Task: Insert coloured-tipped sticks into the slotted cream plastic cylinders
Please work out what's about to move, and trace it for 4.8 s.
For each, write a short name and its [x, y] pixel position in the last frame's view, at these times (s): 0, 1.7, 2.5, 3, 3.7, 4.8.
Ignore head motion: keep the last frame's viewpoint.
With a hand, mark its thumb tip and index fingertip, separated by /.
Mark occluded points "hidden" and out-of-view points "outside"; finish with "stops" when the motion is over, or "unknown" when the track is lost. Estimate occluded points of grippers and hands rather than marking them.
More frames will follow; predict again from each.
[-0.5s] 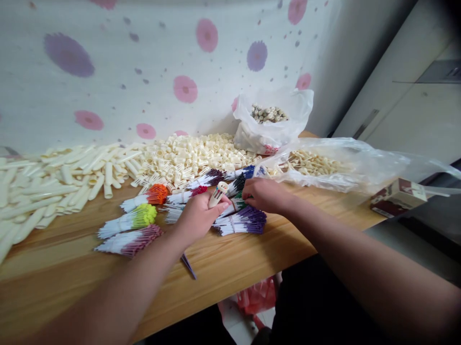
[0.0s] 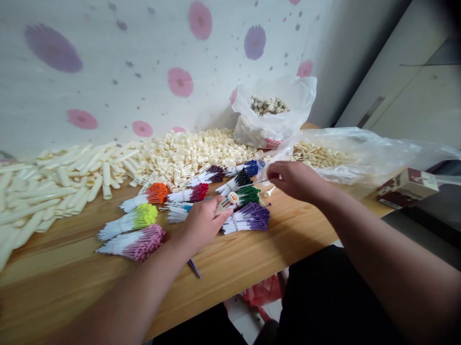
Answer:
slotted cream plastic cylinder: [228, 202] [219, 229] [222, 234] [230, 229] [236, 223] hidden
green-tipped stick: [267, 180] [257, 252] [240, 247] [238, 223] hidden hidden
left hand: [230, 209]/[229, 204] [234, 224]/[231, 230] [231, 229]/[231, 234] [235, 238]/[235, 224] [234, 230]/[241, 209] [216, 210]/[230, 196]
right hand: [273, 179]/[271, 184] [284, 306]/[272, 273] [261, 261]/[243, 272] [254, 233]/[241, 236] [252, 223]/[245, 230] [253, 176]/[250, 179]

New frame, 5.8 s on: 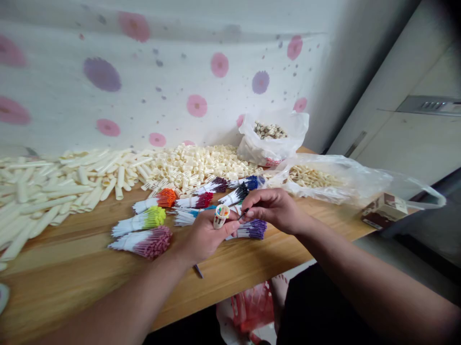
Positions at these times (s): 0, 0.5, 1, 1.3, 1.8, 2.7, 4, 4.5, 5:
slotted cream plastic cylinder: [221, 216] [220, 223] [217, 226] [220, 230] [223, 232] [234, 221] [233, 213] [230, 215] [208, 215]
black-tipped stick: [238, 213] [246, 218] [262, 228] [239, 237] [235, 239] hidden hidden hidden hidden
purple metal tweezers: [198, 271] [198, 271] [198, 271] [198, 271] [198, 271] [198, 271] [198, 271] [198, 271] [227, 251]
left hand: [240, 223]/[239, 232] [239, 226]/[241, 221] [233, 221]/[230, 226] [233, 223]/[231, 233] [235, 224]/[234, 232] [238, 229]/[235, 220] [234, 218]/[225, 214] [236, 222]/[227, 224] [225, 219]/[210, 229]
right hand: [246, 217]/[245, 213] [250, 221]/[245, 222] [276, 235]/[260, 236] [251, 250]/[237, 249] [252, 254]/[228, 256] [247, 220]/[242, 226] [247, 216]/[243, 219] [253, 218]/[239, 216] unknown

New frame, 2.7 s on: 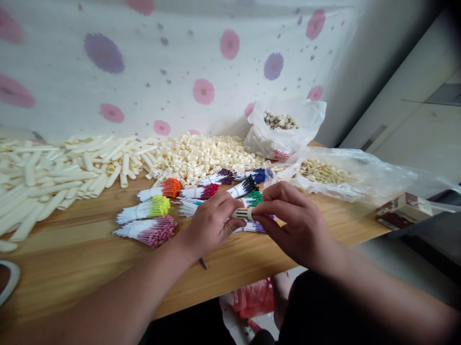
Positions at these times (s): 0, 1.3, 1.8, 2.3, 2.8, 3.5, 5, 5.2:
slotted cream plastic cylinder: [243, 214] [242, 205] [238, 207] [214, 206] [213, 207] [228, 218] [234, 221] [233, 220]
purple metal tweezers: [203, 264] [203, 264] [203, 264] [233, 246] [288, 214] [316, 239] [295, 229] [291, 232]
left hand: [247, 223]/[243, 212] [242, 210]/[232, 206] [245, 215]/[235, 216] [232, 211]/[216, 220] [238, 217]/[234, 222] [250, 232]/[237, 236] [248, 227]/[240, 233] [248, 226]/[239, 232]
right hand: [259, 214]/[253, 219] [258, 209]/[253, 212] [266, 212]/[251, 209] unknown

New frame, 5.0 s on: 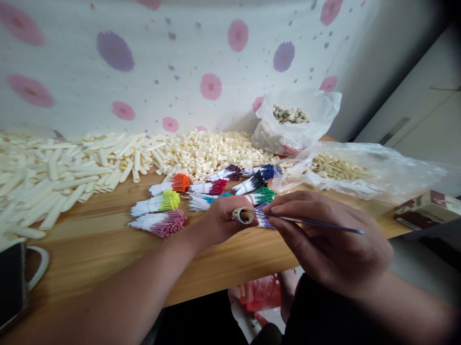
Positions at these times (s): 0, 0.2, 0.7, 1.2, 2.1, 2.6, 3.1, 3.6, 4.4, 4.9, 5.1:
slotted cream plastic cylinder: [243, 216] [243, 214] [242, 214] [245, 212] [233, 203] [220, 193] [222, 197] [226, 207] stops
purple metal tweezers: [313, 222] [308, 225] [312, 219] [307, 217] [313, 229] [206, 252] [216, 248] stops
left hand: [258, 221]/[250, 227] [258, 220]/[249, 226] [260, 222]/[250, 224] [259, 220]/[250, 220] [252, 211]/[235, 218] [239, 197]/[227, 209] [241, 202]/[223, 211] [244, 209]/[223, 215] [244, 211]/[223, 215] [243, 212]/[225, 218] [243, 211]/[227, 218]
right hand: [273, 221]/[267, 218] [273, 222]/[267, 218] [279, 219]/[270, 217] [272, 217]/[269, 213] [272, 237]/[271, 243] [230, 241]/[231, 244] [278, 176]/[276, 178] [241, 167]/[236, 168] [235, 170]/[233, 171] [256, 166]/[254, 169] [273, 174]/[268, 172]

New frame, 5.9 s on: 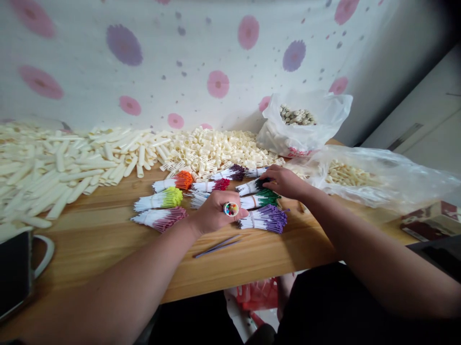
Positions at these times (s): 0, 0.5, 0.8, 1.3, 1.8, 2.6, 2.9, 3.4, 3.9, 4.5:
slotted cream plastic cylinder: [230, 209] [231, 209] [231, 211] [216, 191] [218, 194] [230, 205] [230, 205] [233, 206] stops
left hand: [249, 214]/[232, 220] [248, 214]/[230, 219] [249, 215]/[231, 221] [233, 185]/[236, 185] [236, 188]/[239, 187] [246, 203]/[250, 204] [247, 204]/[252, 204] [247, 206]/[252, 206] [248, 207]/[253, 208] [242, 207]/[252, 210]
right hand: [264, 184]/[259, 181] [275, 198]/[275, 199] [274, 217]/[271, 215] [275, 219]/[271, 216] [273, 218]/[271, 216] [265, 212]/[262, 211] [266, 212]/[262, 210] [266, 212]/[262, 211] [274, 213]/[269, 212] [276, 214]/[269, 211]

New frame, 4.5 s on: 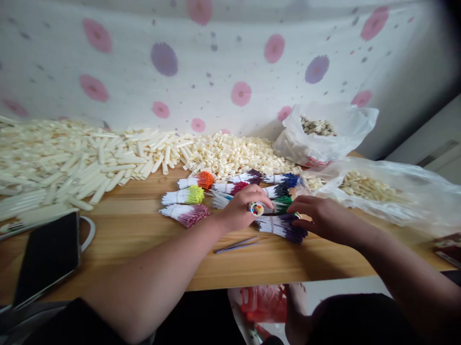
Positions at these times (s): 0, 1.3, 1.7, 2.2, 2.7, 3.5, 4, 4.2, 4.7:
slotted cream plastic cylinder: [256, 209] [263, 218] [262, 217] [262, 215] [262, 215] [257, 209] stops
clear plastic bag of small beige parts: [385, 192] [416, 191] [410, 191] [401, 192] [392, 189] stops
left hand: [265, 208]/[274, 212] [278, 218]/[280, 222] [276, 216]/[279, 219] [274, 215]/[279, 219] [274, 215]/[279, 219] [271, 209]/[274, 212] stops
right hand: [296, 220]/[288, 217] [326, 192]/[323, 187] [317, 188]/[308, 185] [331, 192]/[329, 191] unknown

